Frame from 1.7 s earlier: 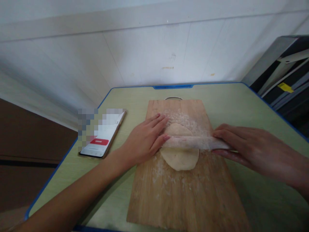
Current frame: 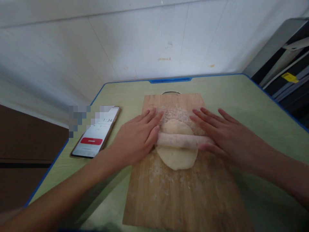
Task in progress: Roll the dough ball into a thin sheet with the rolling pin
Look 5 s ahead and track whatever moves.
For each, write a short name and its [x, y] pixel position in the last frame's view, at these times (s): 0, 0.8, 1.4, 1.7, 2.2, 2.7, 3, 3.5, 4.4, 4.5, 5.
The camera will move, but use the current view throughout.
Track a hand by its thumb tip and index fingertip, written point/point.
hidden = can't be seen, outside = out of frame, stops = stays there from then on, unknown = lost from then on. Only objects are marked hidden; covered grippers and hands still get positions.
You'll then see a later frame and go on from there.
floured wooden rolling pin: [182, 141] [181, 134] [180, 137] [182, 138] [179, 143] [182, 146] [180, 140] [180, 143] [178, 137] [180, 142] [180, 141]
left hand: [158, 126]/[163, 113] [162, 120]/[164, 110] [161, 124]/[165, 115] [162, 136]/[164, 118] [165, 149]/[165, 118] [167, 148]/[164, 117] [164, 136]/[161, 113] [168, 144]/[162, 116] [166, 130]/[163, 112] [168, 138]/[165, 117] [167, 136]/[163, 116]
right hand: [199, 143]/[191, 118] [195, 124]/[188, 111] [198, 134]/[190, 115] [201, 148]/[188, 122] [203, 153]/[190, 120] [202, 156]/[187, 126] [197, 143]/[188, 116] [199, 153]/[187, 122] [195, 136]/[189, 114] [196, 141]/[189, 118] [197, 141]/[190, 119]

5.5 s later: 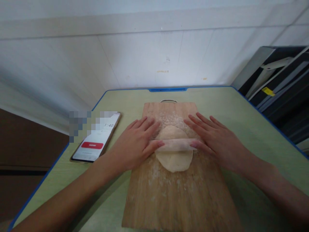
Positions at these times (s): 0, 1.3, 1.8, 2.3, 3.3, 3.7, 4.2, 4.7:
left hand: [165, 140]/[161, 124] [165, 136]/[162, 122] [164, 137]/[159, 120] [166, 154]/[167, 133] [166, 145]/[163, 127] stops
right hand: [189, 143]/[185, 123] [192, 145]/[186, 125] [193, 147]/[187, 127] [193, 157]/[181, 133] [191, 153]/[181, 133] [192, 152]/[182, 131] [194, 149]/[186, 126] [194, 147]/[188, 125]

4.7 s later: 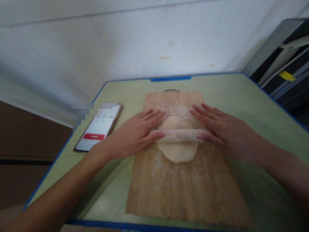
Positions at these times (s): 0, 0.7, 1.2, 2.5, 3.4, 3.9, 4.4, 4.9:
left hand: [168, 135]/[165, 115] [169, 140]/[166, 114] [168, 147]/[166, 117] [167, 145]/[165, 120] [167, 156]/[167, 121] [166, 152]/[167, 120] [168, 146]/[166, 119] [165, 132]/[165, 117]
right hand: [199, 136]/[192, 114] [199, 138]/[191, 116] [197, 145]/[191, 117] [196, 140]/[190, 118] [193, 151]/[189, 117] [191, 149]/[188, 119] [196, 144]/[189, 115] [196, 137]/[188, 116]

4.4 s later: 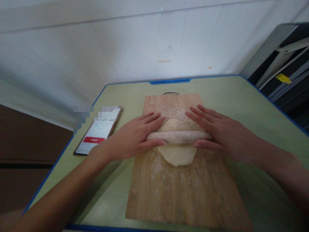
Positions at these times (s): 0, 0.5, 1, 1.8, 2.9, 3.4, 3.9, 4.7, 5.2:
left hand: [168, 150]/[165, 122] [165, 136]/[165, 120] [163, 138]/[167, 125] [163, 137]/[166, 125] [161, 124]/[161, 114] [162, 119]/[162, 111] [162, 118]/[161, 110] [161, 123]/[160, 112] [161, 122]/[160, 112]
right hand: [195, 147]/[189, 119] [196, 140]/[187, 119] [199, 135]/[188, 123] [201, 136]/[186, 126] [192, 130]/[186, 116] [190, 128]/[184, 113] [192, 131]/[185, 114] [192, 145]/[184, 122] [190, 137]/[183, 117]

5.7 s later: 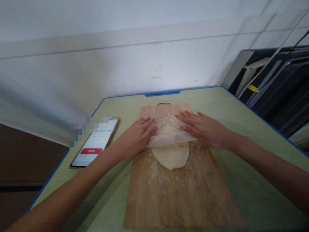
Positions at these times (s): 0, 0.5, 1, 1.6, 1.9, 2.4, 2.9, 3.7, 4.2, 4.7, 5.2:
floured wooden rolling pin: [171, 139] [170, 139] [170, 141] [170, 144] [171, 143] [170, 141] [172, 147] [172, 146] [173, 143] [174, 146] [171, 143]
left hand: [157, 128]/[157, 122] [156, 127]/[156, 121] [155, 127]/[154, 120] [156, 134]/[154, 122] [155, 135]/[156, 123] [156, 142]/[155, 125] [157, 146]/[158, 127] [155, 148]/[159, 130] [156, 143]/[159, 130] [158, 156]/[160, 134] [153, 145]/[156, 129]
right hand: [182, 130]/[176, 120] [181, 130]/[176, 118] [180, 133]/[176, 119] [182, 138]/[178, 125] [185, 138]/[178, 126] [184, 138]/[178, 124] [182, 149]/[177, 128] [191, 151]/[180, 130] [192, 133]/[183, 122] [196, 147]/[183, 132] [191, 141]/[180, 127]

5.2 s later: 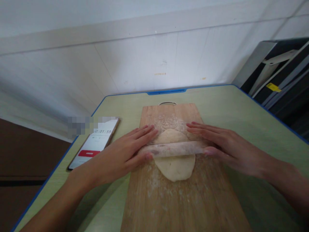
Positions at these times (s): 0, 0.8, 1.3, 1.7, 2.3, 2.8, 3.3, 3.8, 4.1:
floured wooden rolling pin: [175, 149] [175, 154] [174, 147] [175, 152] [176, 153] [176, 156] [176, 156] [177, 154] [178, 157]
left hand: [154, 152]/[158, 131] [157, 149]/[156, 128] [156, 137]/[154, 124] [156, 152]/[158, 128] [155, 163]/[159, 131] [155, 167]/[156, 132] [153, 171]/[154, 132] [155, 165]/[153, 133] [156, 167]/[158, 134]
right hand: [198, 148]/[185, 131] [198, 153]/[190, 130] [196, 146]/[188, 129] [200, 165]/[189, 132] [204, 169]/[191, 136] [202, 165]/[190, 134] [203, 164]/[192, 135] [202, 161]/[190, 136] [201, 165]/[189, 138]

